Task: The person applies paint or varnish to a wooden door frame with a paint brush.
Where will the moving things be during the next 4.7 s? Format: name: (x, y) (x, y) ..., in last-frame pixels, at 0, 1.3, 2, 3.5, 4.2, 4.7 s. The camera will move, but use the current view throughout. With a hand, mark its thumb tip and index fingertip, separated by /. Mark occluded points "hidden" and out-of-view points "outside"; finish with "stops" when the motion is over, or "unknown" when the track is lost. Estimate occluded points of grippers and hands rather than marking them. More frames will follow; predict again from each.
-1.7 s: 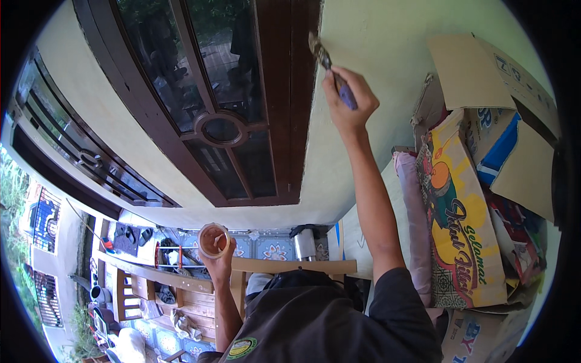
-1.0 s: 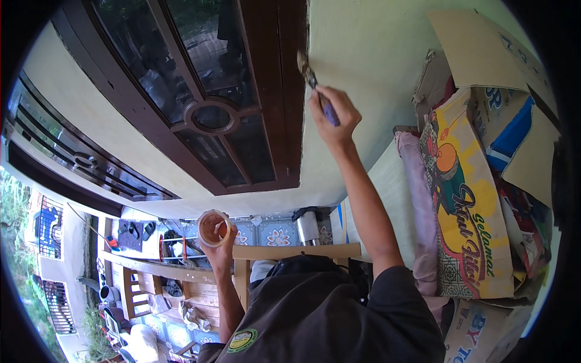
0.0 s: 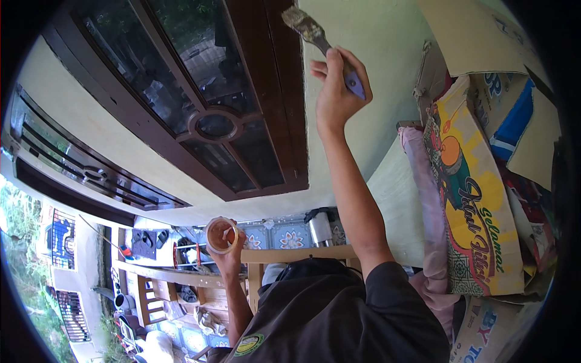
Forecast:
paint brush with purple handle: (327, 50) (310, 143) (302, 111) (301, 83) (302, 116) (298, 137)
clear plastic cup of varnish: (221, 235) (211, 225) (213, 227) (221, 222) (226, 222) (212, 224)
left hand: (240, 233)/(224, 220) (231, 230)/(218, 212) (233, 231)/(221, 214) (240, 227)/(227, 209) (246, 228)/(231, 209) (232, 227)/(218, 211)
right hand: (333, 51)/(334, 48) (311, 142)/(315, 140) (294, 120)/(298, 112) (295, 94)/(305, 89) (297, 124)/(306, 119) (294, 139)/(300, 136)

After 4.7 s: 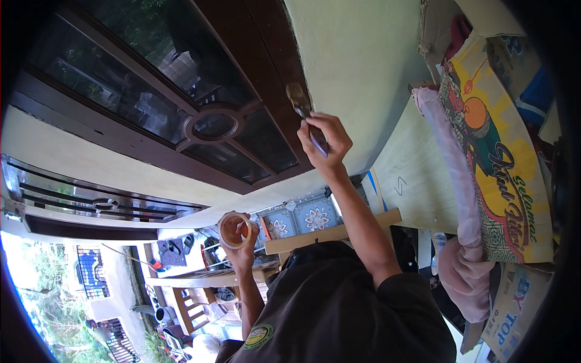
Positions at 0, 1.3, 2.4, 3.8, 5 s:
paint brush with purple handle: (307, 118) (335, 164) (316, 235) (344, 211) (339, 206)
clear plastic cup of varnish: (235, 230) (267, 199) (290, 223) (285, 209) (288, 201)
left hand: (256, 228)/(238, 214) (289, 202)/(269, 182) (300, 223)/(289, 199) (307, 214)/(286, 187) (312, 208)/(291, 181)
right hand: (303, 121)/(309, 117) (342, 169)/(346, 159) (316, 243)/(323, 231) (371, 212)/(364, 201) (366, 215)/(363, 205)

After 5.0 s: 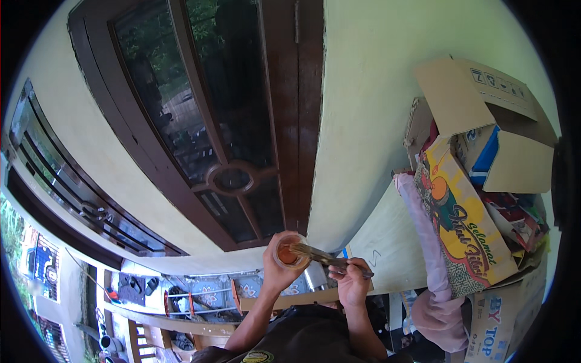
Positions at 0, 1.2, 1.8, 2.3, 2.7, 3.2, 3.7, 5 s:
paint brush with purple handle: (330, 260) outside outside (336, 3) outside outside (334, 8) outside
clear plastic cup of varnish: (290, 251) (237, 234) (237, 233) (238, 234) (246, 231) (247, 227) (243, 225) (241, 213)
left hand: (309, 259)/(296, 236) (261, 235)/(239, 218) (259, 235)/(237, 217) (262, 235)/(240, 218) (268, 234)/(247, 215) (271, 229)/(250, 211) (265, 227)/(245, 209) (262, 215)/(242, 198)
right hand: (352, 267)/(350, 260) outside outside outside outside outside (331, 5)/(338, 2) outside

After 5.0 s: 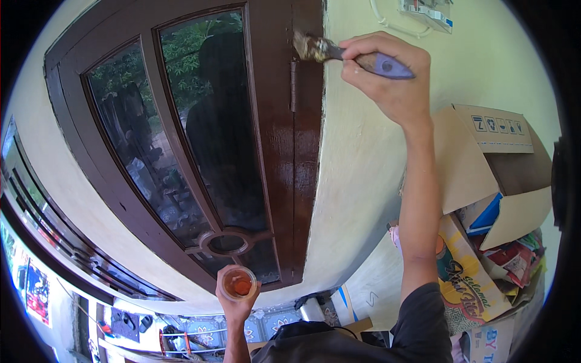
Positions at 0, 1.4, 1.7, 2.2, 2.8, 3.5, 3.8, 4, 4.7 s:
paint brush with purple handle: (348, 55) (358, 62) (359, 9) (367, 37) (418, 11) (381, 9) (345, 108) (360, 115) (359, 106)
clear plastic cup of varnish: (239, 283) (243, 288) (249, 286) (254, 285) (253, 285) (254, 278) (254, 282) (252, 283) (259, 285)
left hand: (261, 284)/(239, 269) (265, 288)/(243, 273) (272, 288)/(250, 270) (276, 288)/(254, 270) (275, 288)/(254, 270) (277, 281)/(257, 263) (276, 284)/(256, 266) (275, 286)/(255, 268) (282, 289)/(261, 270)
right hand: (344, 54)/(348, 48) (352, 53)/(354, 44) (354, 15)/(358, 7) (359, 52)/(364, 44) (387, 0)/outside (363, 14)/(366, 4) (341, 120)/(345, 113) (354, 125)/(358, 117) (354, 112)/(362, 104)

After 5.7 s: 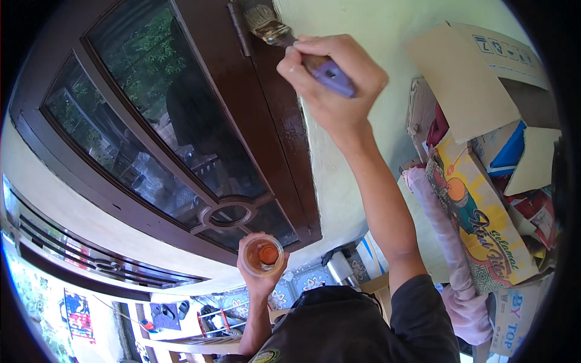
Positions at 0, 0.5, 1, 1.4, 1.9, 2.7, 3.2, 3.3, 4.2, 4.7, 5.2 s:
paint brush with purple handle: (298, 49) (296, 62) (315, 243) (301, 266) (325, 233) (328, 198) (321, 25) (294, 33) (294, 36) (287, 41) (278, 41)
clear plastic cup of varnish: (263, 255) (263, 255) (258, 242) (277, 254) (269, 246) (270, 216) (266, 221) (261, 223) (246, 235) (243, 241) (245, 241)
left hand: (288, 256)/(264, 237) (287, 255)/(264, 236) (278, 244)/(256, 221) (288, 249)/(275, 230) (296, 249)/(268, 220) (299, 215)/(268, 190) (296, 223)/(267, 198) (292, 225)/(262, 201) (274, 233)/(247, 214) (267, 236)/(243, 218) (270, 237)/(244, 220)
right hand: (297, 59)/(307, 49) (297, 70)/(303, 61) (329, 250)/(333, 235) (304, 277)/(305, 267) (338, 235)/(343, 227) (349, 192)/(342, 197) (327, 30)/(336, 26) (297, 40)/(305, 33) (290, 41)/(298, 35) (291, 56)/(297, 44) (278, 42)/(285, 36)

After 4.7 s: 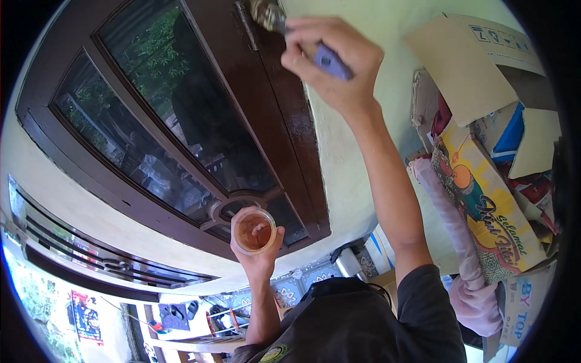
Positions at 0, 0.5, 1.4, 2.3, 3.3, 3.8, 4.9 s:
paint brush with purple handle: (295, 34) (286, 34) (273, 50) (309, 75) (315, 70) outside outside
right hand: (299, 49)/(304, 37) (287, 36)/(293, 30) (287, 63)/(285, 49) (311, 84)/(317, 74) (316, 83)/(322, 75) outside outside

